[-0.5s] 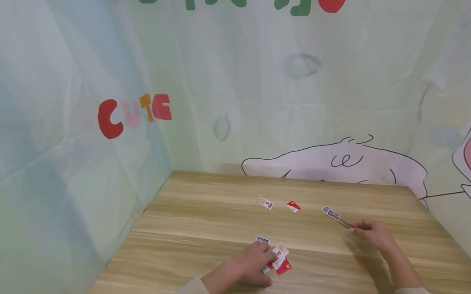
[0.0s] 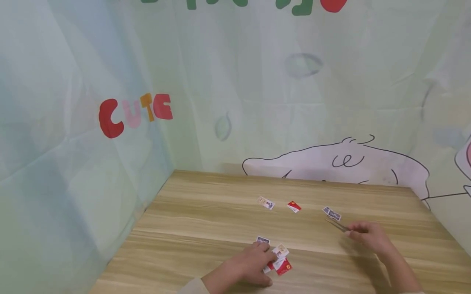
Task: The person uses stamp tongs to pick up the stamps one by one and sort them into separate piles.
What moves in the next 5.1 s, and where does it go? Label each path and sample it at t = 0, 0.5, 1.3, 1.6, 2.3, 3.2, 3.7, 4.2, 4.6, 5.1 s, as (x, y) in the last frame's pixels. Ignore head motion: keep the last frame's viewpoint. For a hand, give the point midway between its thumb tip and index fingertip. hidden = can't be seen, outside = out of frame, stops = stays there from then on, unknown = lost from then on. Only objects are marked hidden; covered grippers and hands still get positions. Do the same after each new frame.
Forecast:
metal stamp tongs: (339, 226) (335, 230) (324, 238) (321, 241) (311, 246) (299, 245) (295, 246) stops
right hand: (336, 230) (332, 233) (323, 239) (320, 242) (311, 245) (299, 244) (295, 245) stops

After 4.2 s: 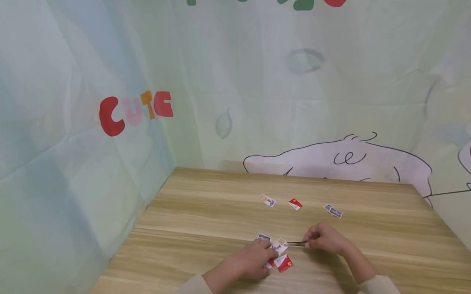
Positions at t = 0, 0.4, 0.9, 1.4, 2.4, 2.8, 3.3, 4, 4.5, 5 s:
metal stamp tongs: (297, 243) (296, 244) (296, 242) (298, 241) (304, 236) (306, 235) (307, 231) (304, 223) (297, 217) (290, 213)
cream and purple stamp: (279, 245) (279, 245) (279, 245) (281, 241) (285, 235) (288, 233) (289, 228) (286, 218) (280, 212) (273, 206)
right hand: (294, 242) (295, 242) (295, 241) (297, 241) (303, 237) (305, 236) (307, 232) (303, 225) (295, 220) (287, 215)

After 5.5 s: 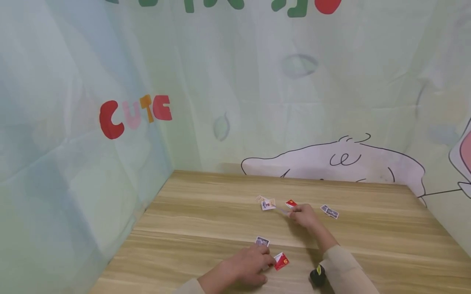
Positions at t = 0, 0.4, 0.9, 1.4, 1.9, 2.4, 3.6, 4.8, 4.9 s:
metal stamp tongs: (284, 212) (283, 210) (283, 209) (284, 206) (286, 207) (286, 210) (283, 223) (290, 239) (290, 241)
right hand: (279, 213) (279, 213) (279, 212) (280, 211) (283, 213) (282, 215) (282, 225) (290, 241) (291, 242)

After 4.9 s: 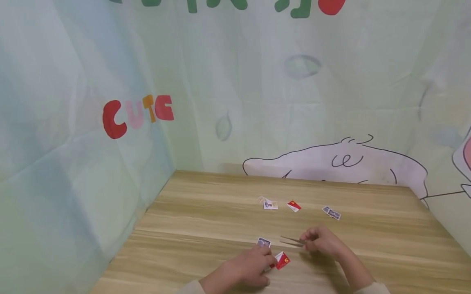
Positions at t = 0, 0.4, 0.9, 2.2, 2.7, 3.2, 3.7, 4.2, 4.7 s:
metal stamp tongs: (292, 242) (295, 247) (298, 255) (296, 249) (296, 254) (295, 254) (300, 254) (305, 250) (309, 244)
red and white stamp: (282, 260) (282, 260) (282, 259) (279, 257) (279, 257) (279, 256) (281, 255) (286, 249) (290, 242)
left hand: (262, 272) (263, 272) (263, 272) (263, 271) (264, 271) (264, 272) (264, 271) (257, 264) (254, 267)
right hand: (293, 243) (297, 248) (299, 254) (296, 251) (295, 254) (296, 253) (298, 253) (304, 251) (308, 246)

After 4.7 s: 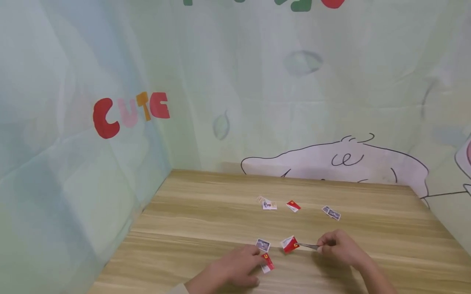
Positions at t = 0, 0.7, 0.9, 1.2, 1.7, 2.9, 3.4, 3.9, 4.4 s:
metal stamp tongs: (309, 246) (318, 233) (318, 230) (315, 225) (315, 218) (313, 217) (314, 215) (316, 220) (313, 228)
red and white stamp: (290, 244) (299, 229) (300, 225) (299, 219) (298, 211) stops
right hand: (308, 248) (316, 235) (317, 233) (315, 229) (313, 222) (310, 222) (311, 221) (312, 225) (309, 231)

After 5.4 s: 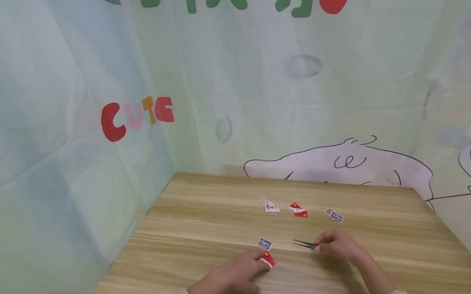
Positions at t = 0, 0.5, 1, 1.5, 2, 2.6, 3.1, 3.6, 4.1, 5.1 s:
metal stamp tongs: (305, 244) (301, 251) (298, 255) (295, 261) (291, 263) (287, 262) (287, 261) (292, 263) (299, 257) (309, 253)
red and white stamp: (268, 260) (268, 260) (267, 259) (268, 259) (268, 259) (268, 258) (268, 258) (272, 258) (278, 250) (290, 244)
left hand: (256, 279) (256, 279) (255, 278) (255, 278) (254, 278) (256, 279) (256, 278) (253, 277) (253, 260) (254, 258)
right hand: (305, 245) (300, 251) (298, 255) (296, 260) (291, 263) (287, 262) (287, 260) (291, 264) (299, 259) (307, 255)

